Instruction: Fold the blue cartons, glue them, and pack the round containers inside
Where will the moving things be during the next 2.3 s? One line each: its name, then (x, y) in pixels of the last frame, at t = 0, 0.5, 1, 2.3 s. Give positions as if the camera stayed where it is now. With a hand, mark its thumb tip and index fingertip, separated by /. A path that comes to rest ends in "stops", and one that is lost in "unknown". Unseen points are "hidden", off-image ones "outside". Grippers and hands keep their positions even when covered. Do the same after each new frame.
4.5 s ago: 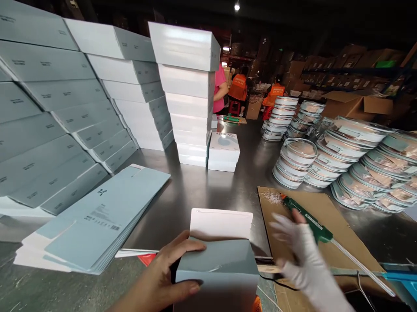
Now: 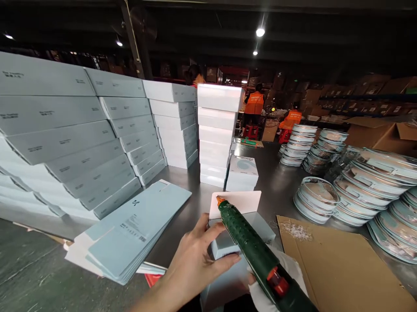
green hot glue gun: hidden (304, 263) (325, 268) (318, 260)
light blue carton: (231, 247) (235, 246) (228, 246) (245, 233)
left hand: (234, 251)/(233, 229) (223, 249)/(225, 227) (211, 268)/(219, 237) (200, 228)/(196, 207)

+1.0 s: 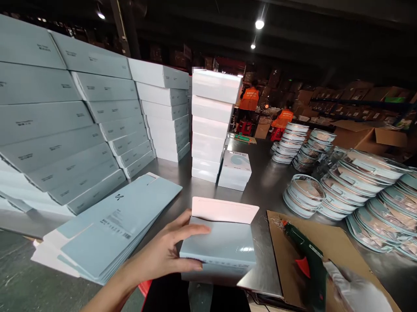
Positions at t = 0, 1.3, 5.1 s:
green hot glue gun: (309, 258) (307, 254) (357, 297)
light blue carton: (220, 243) (240, 229) (238, 156)
light blue carton: (119, 221) (119, 221) (231, 287)
left hand: (202, 265)/(211, 233) (190, 224)/(186, 202) (209, 300)/(211, 271)

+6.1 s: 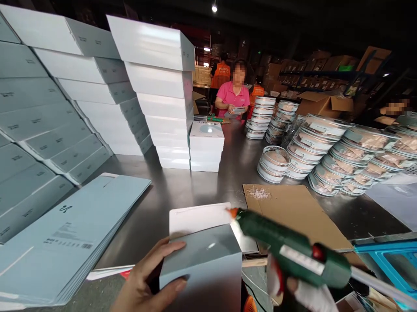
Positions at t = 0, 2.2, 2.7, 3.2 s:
green hot glue gun: (293, 251) (286, 212) stops
light blue carton: (202, 260) hidden (178, 221) (197, 216)
round clear container: (276, 159) (276, 160) (276, 144) (201, 191)
right hand: (282, 265)/(273, 275) (279, 155)/(283, 150) (300, 134)/(294, 138) (224, 152)/(226, 144)

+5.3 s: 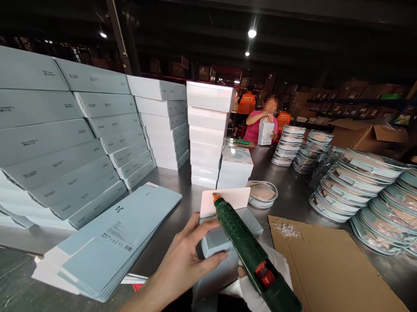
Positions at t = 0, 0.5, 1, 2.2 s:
green hot glue gun: hidden (308, 254) (311, 257) (322, 261)
light blue carton: (223, 243) (220, 241) (216, 239) (245, 237)
left hand: (218, 249)/(222, 227) (206, 245)/(209, 222) (197, 257)/(207, 232) (188, 236)/(186, 210)

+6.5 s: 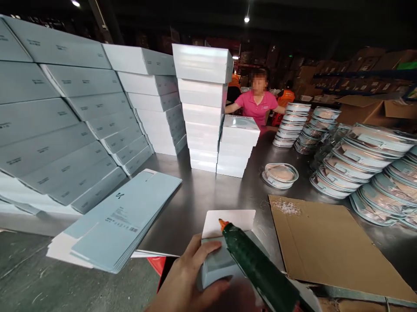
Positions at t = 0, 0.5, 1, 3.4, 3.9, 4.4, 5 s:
green hot glue gun: hidden (291, 270) (324, 243) (325, 231) stops
light blue carton: (225, 256) (229, 262) (229, 268) hidden hidden (222, 226) (222, 223)
round clear container: (280, 175) (280, 175) (280, 175) (280, 175) (280, 170) (262, 184) (219, 214)
left hand: (219, 279)/(224, 247) (212, 277)/(214, 246) (206, 288)/(212, 256) unknown

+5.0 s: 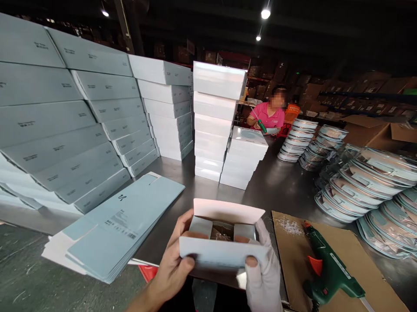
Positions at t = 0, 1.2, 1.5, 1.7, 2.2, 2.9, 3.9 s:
green hot glue gun: (331, 264) (359, 276) (302, 265) (257, 256) (301, 260) (339, 274) (339, 274)
light blue carton: (225, 243) (226, 232) (229, 236) (232, 239) (231, 237) (228, 234) (253, 238)
left hand: (194, 259)/(205, 234) (214, 241)/(218, 216) (226, 239)/(228, 214) (231, 245)/(235, 221) (226, 243)/(229, 219) (212, 250)/(222, 224) (205, 228)/(205, 204)
right hand: (247, 259)/(240, 230) (347, 294)/(314, 271) unknown

